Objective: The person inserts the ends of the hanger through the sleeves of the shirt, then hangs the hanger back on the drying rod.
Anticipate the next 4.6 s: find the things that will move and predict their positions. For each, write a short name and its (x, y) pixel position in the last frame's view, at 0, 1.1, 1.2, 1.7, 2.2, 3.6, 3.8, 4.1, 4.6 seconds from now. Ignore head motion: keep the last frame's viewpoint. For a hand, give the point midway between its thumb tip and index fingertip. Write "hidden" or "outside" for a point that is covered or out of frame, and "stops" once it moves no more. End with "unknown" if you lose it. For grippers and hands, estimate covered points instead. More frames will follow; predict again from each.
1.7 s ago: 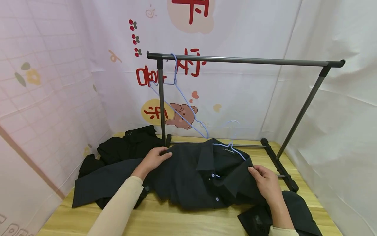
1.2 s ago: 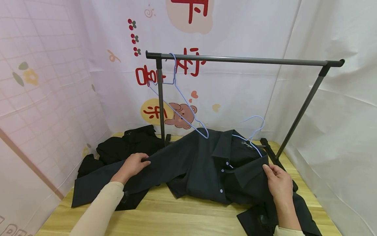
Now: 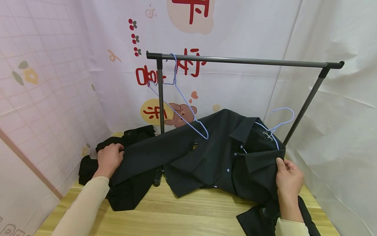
dark gray button-up shirt: (221, 157) (223, 158) (223, 156) (228, 154) (231, 157) (232, 163) stops
light blue wire hanger: (270, 130) (272, 133) (275, 133) (289, 130) (292, 134) (296, 137) (298, 137) (303, 137) (296, 135)
left hand: (123, 151) (177, 156) (176, 150) (171, 149) (171, 155) (178, 200) unknown
right hand: (281, 160) (280, 162) (282, 161) (291, 160) (292, 163) (298, 165) (300, 164) (304, 164) (297, 162)

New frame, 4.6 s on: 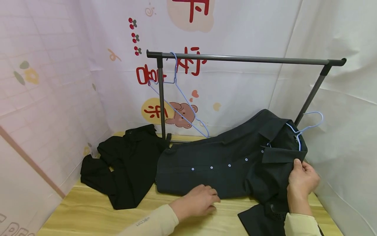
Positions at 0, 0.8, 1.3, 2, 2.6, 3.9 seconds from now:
dark gray button-up shirt: (234, 163) (235, 163) (235, 163) (236, 167) (236, 167) (242, 167)
light blue wire hanger: (297, 134) (297, 134) (298, 134) (301, 135) (300, 135) (299, 122)
left hand: (218, 207) (228, 221) (214, 207) (142, 170) (152, 157) (165, 127)
right hand: (298, 160) (298, 161) (298, 162) (301, 163) (300, 162) (311, 151)

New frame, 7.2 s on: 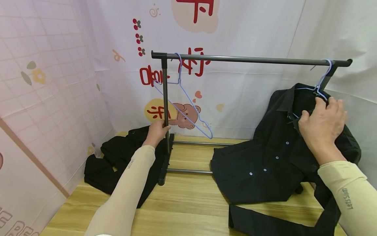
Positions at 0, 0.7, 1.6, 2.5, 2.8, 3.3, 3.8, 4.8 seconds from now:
black button-up shirt: (124, 159) (124, 159) (136, 165) (137, 161) (142, 168) (184, 170) (189, 181) (188, 184)
left hand: (169, 128) (148, 138) (130, 156) (133, 135) (146, 137) (184, 143) (173, 154) (178, 146)
right hand: (318, 104) (211, 154) (142, 193) (142, 188) (169, 172) (209, 147) (218, 156) (212, 163)

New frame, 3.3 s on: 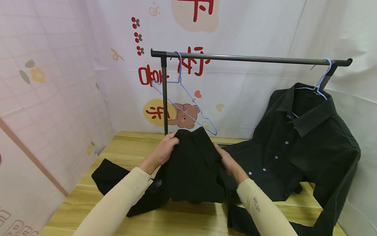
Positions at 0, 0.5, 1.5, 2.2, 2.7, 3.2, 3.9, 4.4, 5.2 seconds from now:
black button-up shirt: (190, 172) (190, 183) (190, 184) (211, 180) (203, 185) stops
left hand: (184, 143) (173, 154) (178, 146) (184, 151) (172, 169) (181, 168) (173, 181) (171, 168) (186, 163)
right hand: (209, 147) (218, 156) (212, 163) (243, 149) (228, 165) (224, 169) (228, 177) (226, 177) (230, 151)

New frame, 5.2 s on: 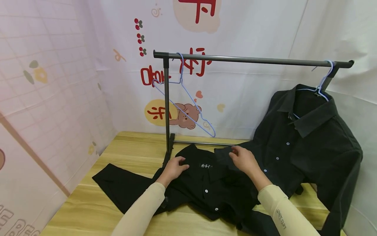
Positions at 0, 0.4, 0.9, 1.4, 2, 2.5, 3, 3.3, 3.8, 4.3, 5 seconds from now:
light blue wire hanger: (184, 98) (184, 98) (184, 98) (189, 90) (233, 97) (238, 137) (241, 152) (238, 156) (224, 155) (215, 156) (208, 155)
left hand: (187, 164) (186, 165) (187, 165) (187, 165) (187, 164) (186, 161) (185, 160) (186, 159) (194, 157) (199, 155) (203, 153)
right hand: (232, 151) (222, 124) (198, 106) (206, 101) (255, 113) (269, 144) (273, 155) (269, 161) (254, 157) (243, 158) (230, 162)

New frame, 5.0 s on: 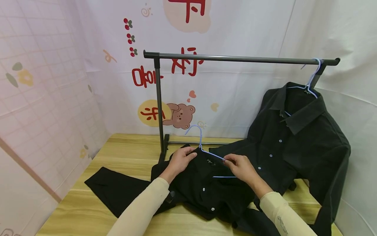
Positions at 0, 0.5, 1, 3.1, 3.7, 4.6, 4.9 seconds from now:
black button-up shirt: (201, 184) (202, 183) (203, 183) (203, 174) (200, 177) (200, 184) (196, 182)
light blue wire hanger: (202, 154) (208, 151) (216, 154) (244, 146) (234, 150) (201, 153) (193, 150)
left hand: (197, 152) (203, 154) (199, 158) (101, 160) (168, 151) (197, 152) (188, 148)
right hand: (224, 161) (206, 150) (214, 155) (244, 143) (232, 147) (211, 157) (220, 156)

